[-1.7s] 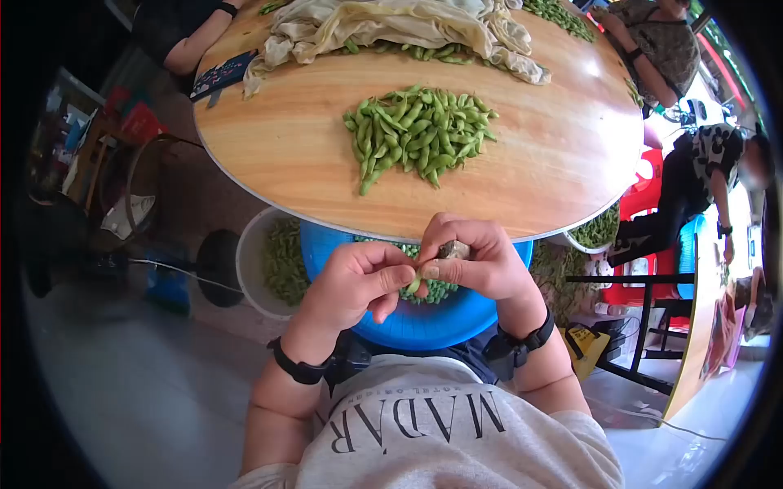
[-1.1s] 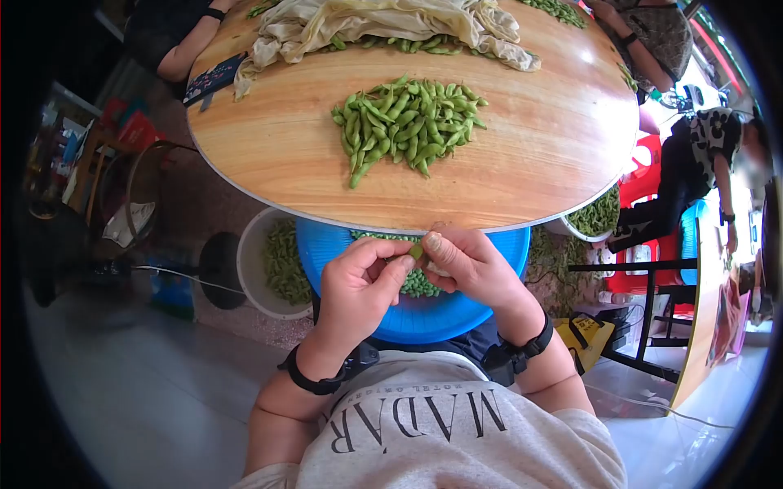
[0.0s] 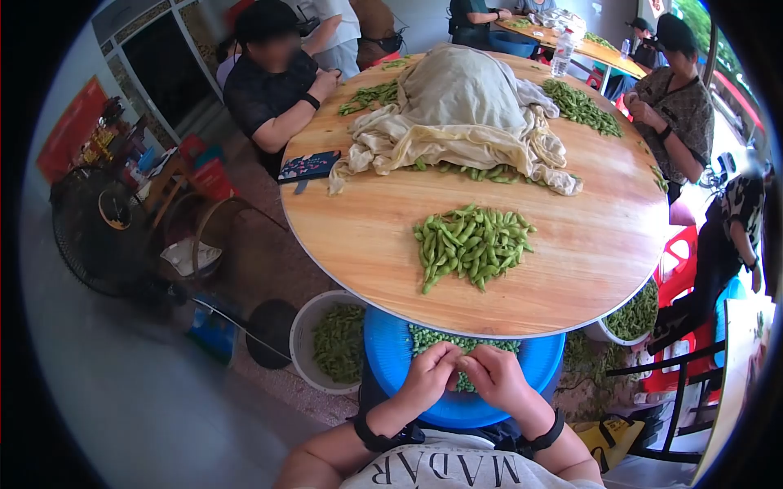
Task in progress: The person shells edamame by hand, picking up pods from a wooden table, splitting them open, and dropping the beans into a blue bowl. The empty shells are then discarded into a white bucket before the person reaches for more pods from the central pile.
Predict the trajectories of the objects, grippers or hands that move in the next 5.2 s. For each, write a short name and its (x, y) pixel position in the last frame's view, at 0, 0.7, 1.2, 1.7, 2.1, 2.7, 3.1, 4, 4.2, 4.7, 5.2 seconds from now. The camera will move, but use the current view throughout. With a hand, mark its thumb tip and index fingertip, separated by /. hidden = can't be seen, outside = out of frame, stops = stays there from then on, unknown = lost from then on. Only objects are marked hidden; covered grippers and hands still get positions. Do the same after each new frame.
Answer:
green edamame pod: (458, 358) (464, 373) (455, 371) hidden hidden hidden hidden hidden hidden hidden hidden
green edamame pod: (428, 285) (428, 285) (428, 285) (428, 285) (432, 284) (462, 309) (468, 310) (463, 345) (460, 346) (450, 363) (450, 367)
left hand: (456, 350)/(463, 358) (460, 371)/(466, 372) (447, 367)/(442, 358) (345, 338)/(346, 331) (425, 290)/(418, 289) (453, 305)/(454, 303) (470, 315)/(475, 307) (455, 355)/(459, 341) (456, 353)/(458, 340) (440, 353)/(450, 361) (447, 359)/(449, 371)
right hand: (461, 362)/(470, 369) (472, 374)/(473, 365) (462, 376)/(464, 364) (472, 371)/(465, 363) (462, 324)/(462, 312) (473, 315)/(473, 312) (488, 320)/(479, 335) (476, 331)/(464, 356) (470, 334)/(461, 355) (455, 371)/(463, 373) (449, 372)/(457, 367)

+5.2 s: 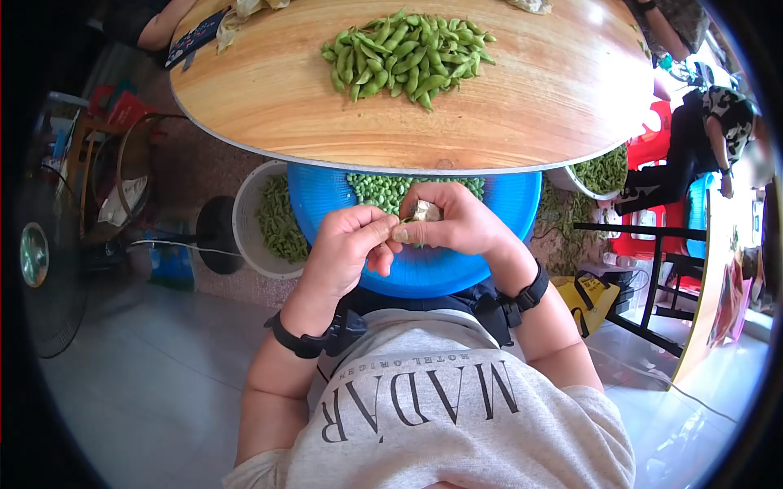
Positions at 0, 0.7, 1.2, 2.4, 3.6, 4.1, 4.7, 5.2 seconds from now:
green edamame pod: (400, 226) (270, 208) hidden hidden hidden hidden hidden hidden
green edamame pod: hidden hidden (369, 220) (413, 240) (412, 238) (314, 237) hidden hidden
green edamame pod: hidden hidden hidden hidden hidden hidden (335, 85) (427, 190)
left hand: (393, 215)/(399, 232) (270, 216)/(261, 199) (374, 237)/(379, 221) (413, 252)/(410, 243) (406, 228)/(405, 243) (308, 238)/(308, 225) (337, 94)/(327, 81) (413, 189)/(407, 175)
right hand: (400, 234)/(410, 225) (392, 232)/(391, 228) (377, 208)/(373, 210) (421, 225)/(423, 247) (412, 249)/(414, 231) (410, 238)/(416, 226) (439, 243)/(440, 231) (435, 205)/(429, 193)

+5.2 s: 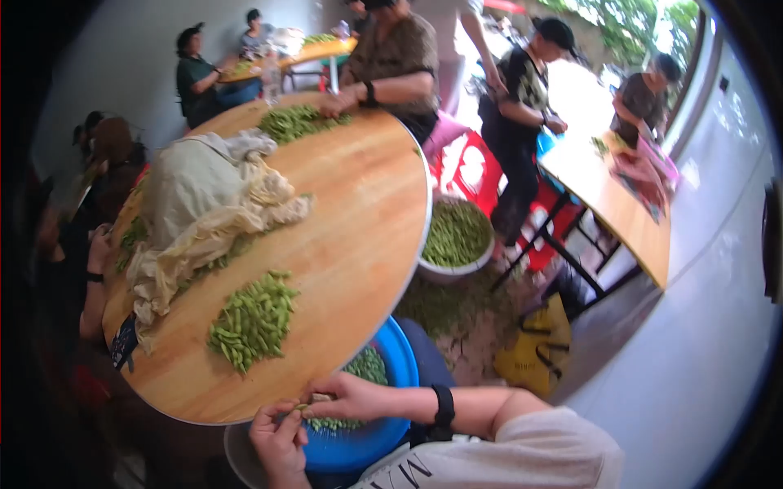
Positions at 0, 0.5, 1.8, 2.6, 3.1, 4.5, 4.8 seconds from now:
green edamame pod: (301, 407) (337, 427) (357, 397) (339, 404) (337, 418) hidden hidden
green edamame pod: hidden hidden hidden hidden hidden (228, 347) (232, 369)
left hand: (294, 411)/(286, 406) (334, 430)/(338, 426) (358, 399)/(356, 390) (330, 402)/(338, 411) (329, 423)/(329, 415) (228, 353)/(222, 349) (234, 375)/(235, 374)
right hand: (307, 413)/(305, 406) (356, 429)/(353, 420) (364, 383)/(368, 396) (352, 402)/(363, 392) (350, 408)/(346, 404) (325, 423)/(320, 414) (300, 386)/(306, 395)

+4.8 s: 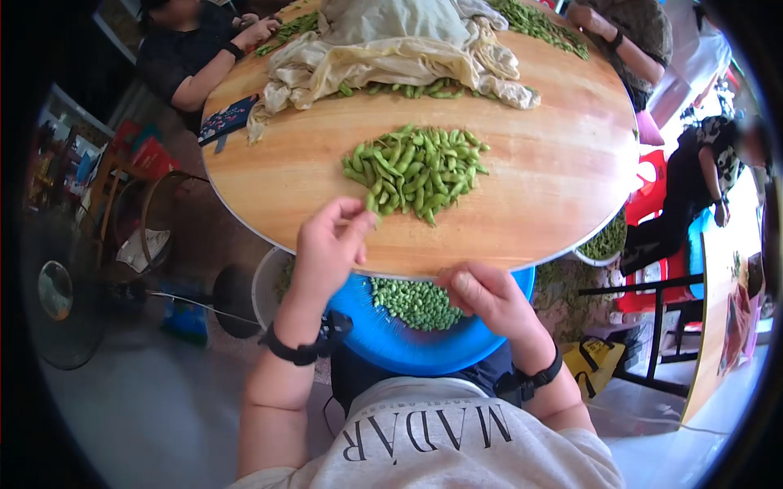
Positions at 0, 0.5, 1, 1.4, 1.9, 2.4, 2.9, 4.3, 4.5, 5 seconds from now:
green edamame pod: (371, 208) (401, 273) (423, 303) (425, 301) (445, 313) (446, 309) (438, 313) (405, 309) (399, 306) (440, 334)
left hand: (370, 217)/(369, 215) (399, 287)/(405, 274) (413, 311)/(414, 301) (420, 308)/(424, 303) (439, 321)/(439, 311) (440, 322)/(440, 312) (438, 316)/(440, 310) (393, 309)/(407, 309) (380, 297)/(404, 303) (434, 338)/(435, 329)
right hand: (453, 277)/(442, 286) (451, 272)/(428, 301) (434, 293)/(427, 312) (439, 304)/(435, 319) (462, 303)/(446, 319) (467, 296)/(451, 320) (451, 306)/(446, 318) (441, 319)/(438, 308) (435, 332)/(430, 327) (456, 337)/(458, 345)

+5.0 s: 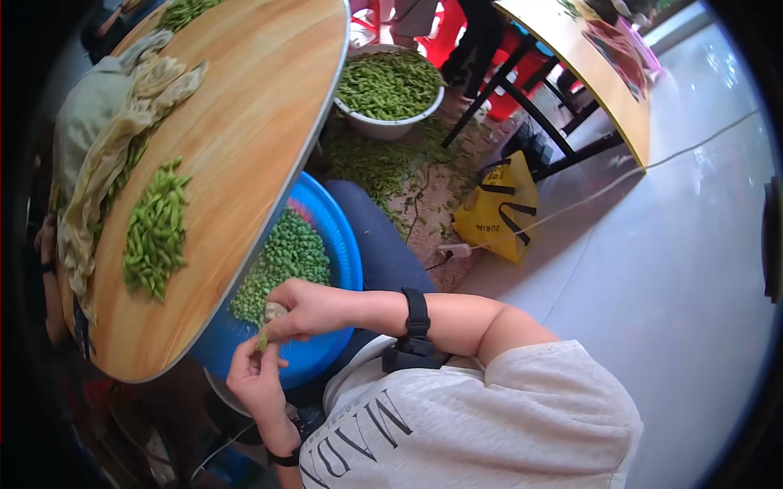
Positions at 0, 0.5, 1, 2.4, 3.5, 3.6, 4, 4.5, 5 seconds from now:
green edamame pod: hidden hidden hidden (142, 277) (215, 351) (216, 352) (219, 349) (239, 350) (236, 342)
left hand: (272, 342)/(265, 335) (271, 333)/(265, 331) (258, 328)/(256, 328) (146, 283)/(139, 282) (223, 358)/(213, 357) (223, 357)/(214, 356) (217, 356)/(223, 352) (233, 352)/(242, 354) (227, 354)/(227, 352)
right hand: (265, 334)/(283, 335) (258, 316)/(282, 331) (256, 321)/(272, 324) (254, 339)/(250, 332) (206, 342)/(228, 352) (209, 341)/(228, 349) (218, 351)/(232, 352) (243, 364)/(244, 344) (248, 342)/(244, 336)

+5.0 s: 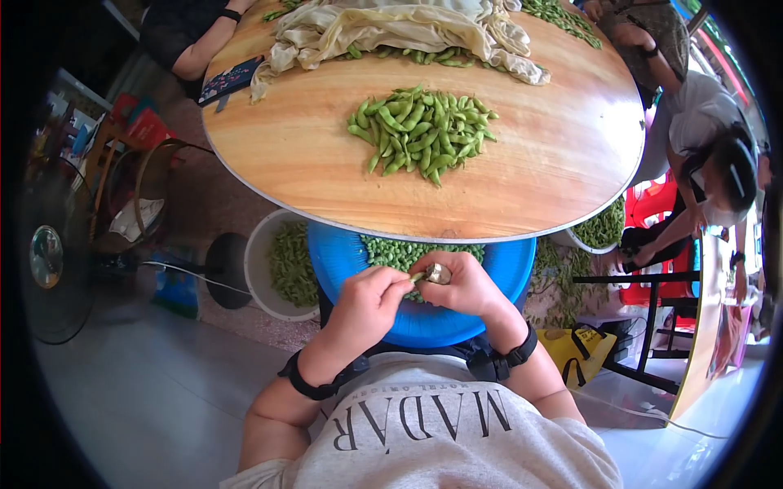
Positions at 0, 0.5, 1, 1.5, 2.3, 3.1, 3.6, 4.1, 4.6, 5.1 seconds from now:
green edamame pod: hidden hidden (385, 218) (422, 271) (427, 278) (415, 281) (409, 297) (415, 287) hidden hidden
green edamame pod: hidden hidden hidden hidden hidden hidden hidden hidden (362, 132) (337, 152)
left hand: (407, 280)/(406, 278) (372, 170)/(359, 160) (376, 225)/(382, 224) (418, 281)/(417, 265) (421, 275)/(425, 283) (417, 291)/(416, 272) (405, 303)/(410, 276) (399, 291)/(400, 269) (326, 184)/(316, 179) (334, 145)/(328, 144)
right hand: (420, 287)/(416, 277) (422, 282)/(437, 267) (429, 258)/(426, 263) (442, 254)/(422, 280) (435, 285)/(439, 290) (421, 305)/(432, 288) (420, 307)/(423, 297) (431, 280)/(433, 279) (429, 280)/(433, 277) (441, 285)/(440, 279)

